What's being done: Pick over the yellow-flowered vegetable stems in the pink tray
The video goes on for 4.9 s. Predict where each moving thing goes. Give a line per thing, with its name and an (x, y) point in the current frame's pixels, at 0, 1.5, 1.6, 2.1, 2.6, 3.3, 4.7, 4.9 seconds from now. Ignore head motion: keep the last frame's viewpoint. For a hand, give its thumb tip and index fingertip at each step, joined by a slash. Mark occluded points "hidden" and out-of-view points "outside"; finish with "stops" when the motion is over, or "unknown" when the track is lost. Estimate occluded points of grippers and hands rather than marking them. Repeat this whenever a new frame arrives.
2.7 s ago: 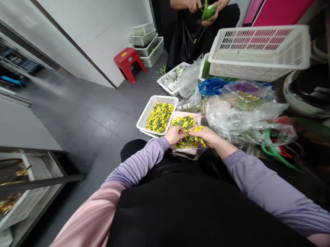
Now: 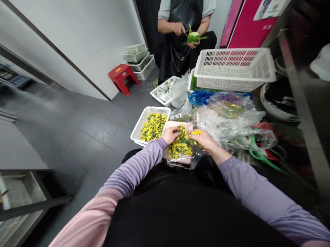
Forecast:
bunch of yellow-flowered stems: (196, 134) (185, 140) (185, 141) (185, 145) (178, 149) hidden hidden hidden
bunch of yellow-flowered stems: hidden hidden hidden hidden hidden hidden (177, 162) (183, 149)
left hand: (181, 135)/(181, 131) (176, 149)/(180, 150) (174, 148)/(178, 149) (178, 145)/(179, 146) (171, 149)/(172, 152) (167, 157)/(168, 158) (174, 150)/(177, 151) (167, 141)/(171, 142)
right hand: (188, 136)/(189, 134) (178, 141)/(180, 141) (178, 142)/(180, 140) (179, 147)/(180, 145) (175, 152)/(174, 152) unknown

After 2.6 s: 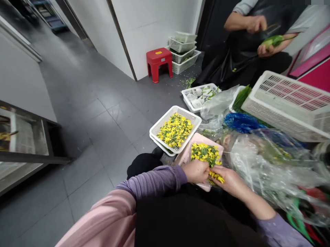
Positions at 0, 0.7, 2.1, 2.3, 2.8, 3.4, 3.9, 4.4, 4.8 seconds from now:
bunch of yellow-flowered stems: hidden hidden (217, 196) (219, 177) (225, 169) (222, 173) (222, 164) (220, 164) (225, 161)
left hand: (208, 173)/(208, 176) (195, 176)/(196, 178) (209, 175)/(213, 176) (203, 159)/(206, 162) (210, 163)/(209, 167) (216, 175)/(215, 176) (209, 160)/(209, 164) (212, 161)/(210, 165) (214, 162)/(215, 163)

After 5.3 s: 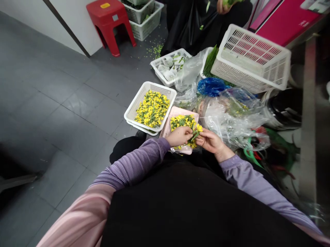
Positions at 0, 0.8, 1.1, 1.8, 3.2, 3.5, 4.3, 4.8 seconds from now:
bunch of yellow-flowered stems: (197, 131) (200, 130) (202, 130) (198, 136) (199, 141) (195, 141) (193, 141) (197, 141)
left hand: (191, 135)/(192, 134) (194, 135)/(193, 137) (195, 136)/(194, 139) (186, 136)/(187, 138) (190, 128)/(189, 131) (192, 138)/(187, 140) (188, 144)/(192, 141) (189, 141)/(190, 145)
right hand: (199, 134)/(199, 133) (198, 129)/(199, 132) (197, 130)/(198, 130) (195, 137)/(197, 137) (192, 140)/(197, 142) (191, 144)/(191, 144) (189, 139)/(189, 142) (197, 134)/(198, 138)

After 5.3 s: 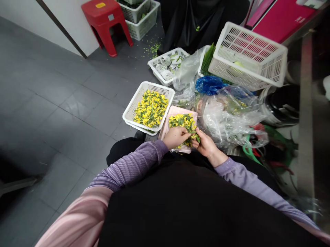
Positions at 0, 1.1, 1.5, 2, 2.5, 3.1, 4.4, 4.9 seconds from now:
bunch of yellow-flowered stems: (195, 137) (216, 138) (193, 135) (192, 138) (196, 137) (205, 136) (193, 138) (189, 141)
left hand: (191, 133)/(188, 137) (181, 139)/(182, 140) (181, 139)/(180, 141) (188, 136)/(189, 135) (189, 135)/(191, 137) (195, 135)/(193, 136) (187, 140)/(187, 143) (177, 119)/(179, 121)
right hand: (196, 128)/(195, 134) (213, 132)/(214, 134) (190, 136)/(192, 136) (191, 138)/(190, 137) (191, 138)/(192, 136) (196, 139)/(195, 136) (189, 134)/(191, 135) (184, 138)/(183, 137)

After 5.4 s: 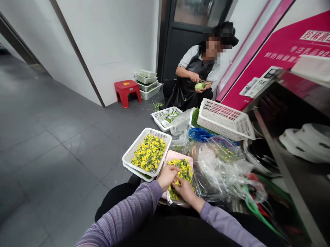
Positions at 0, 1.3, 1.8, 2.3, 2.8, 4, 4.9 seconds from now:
left hand: (177, 173)/(180, 172) (188, 186)/(188, 188) (186, 187)/(187, 189) (188, 189)/(188, 192) (186, 193)/(187, 195) (190, 192)/(188, 196) (189, 193)/(187, 196)

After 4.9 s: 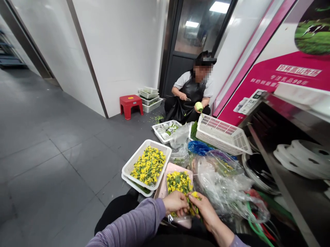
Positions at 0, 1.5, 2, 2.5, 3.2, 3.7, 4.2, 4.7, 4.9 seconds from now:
bunch of yellow-flowered stems: (194, 200) (210, 194) (193, 203) (200, 198) (207, 192) (194, 203) (197, 195) stops
left hand: (190, 207)/(188, 209) (187, 196)/(187, 198) (188, 199)/(188, 202) (193, 197)/(192, 200) (188, 196)/(188, 200) (188, 200)/(188, 203) (191, 202)/(191, 206) (190, 197)/(190, 204) (191, 198)/(191, 204)
right hand: (189, 195)/(188, 196) (206, 195)/(204, 194) (192, 201)/(192, 203) (195, 193)/(196, 196) (203, 196)/(202, 195) (198, 202)/(195, 204) (194, 198)/(193, 198) stops

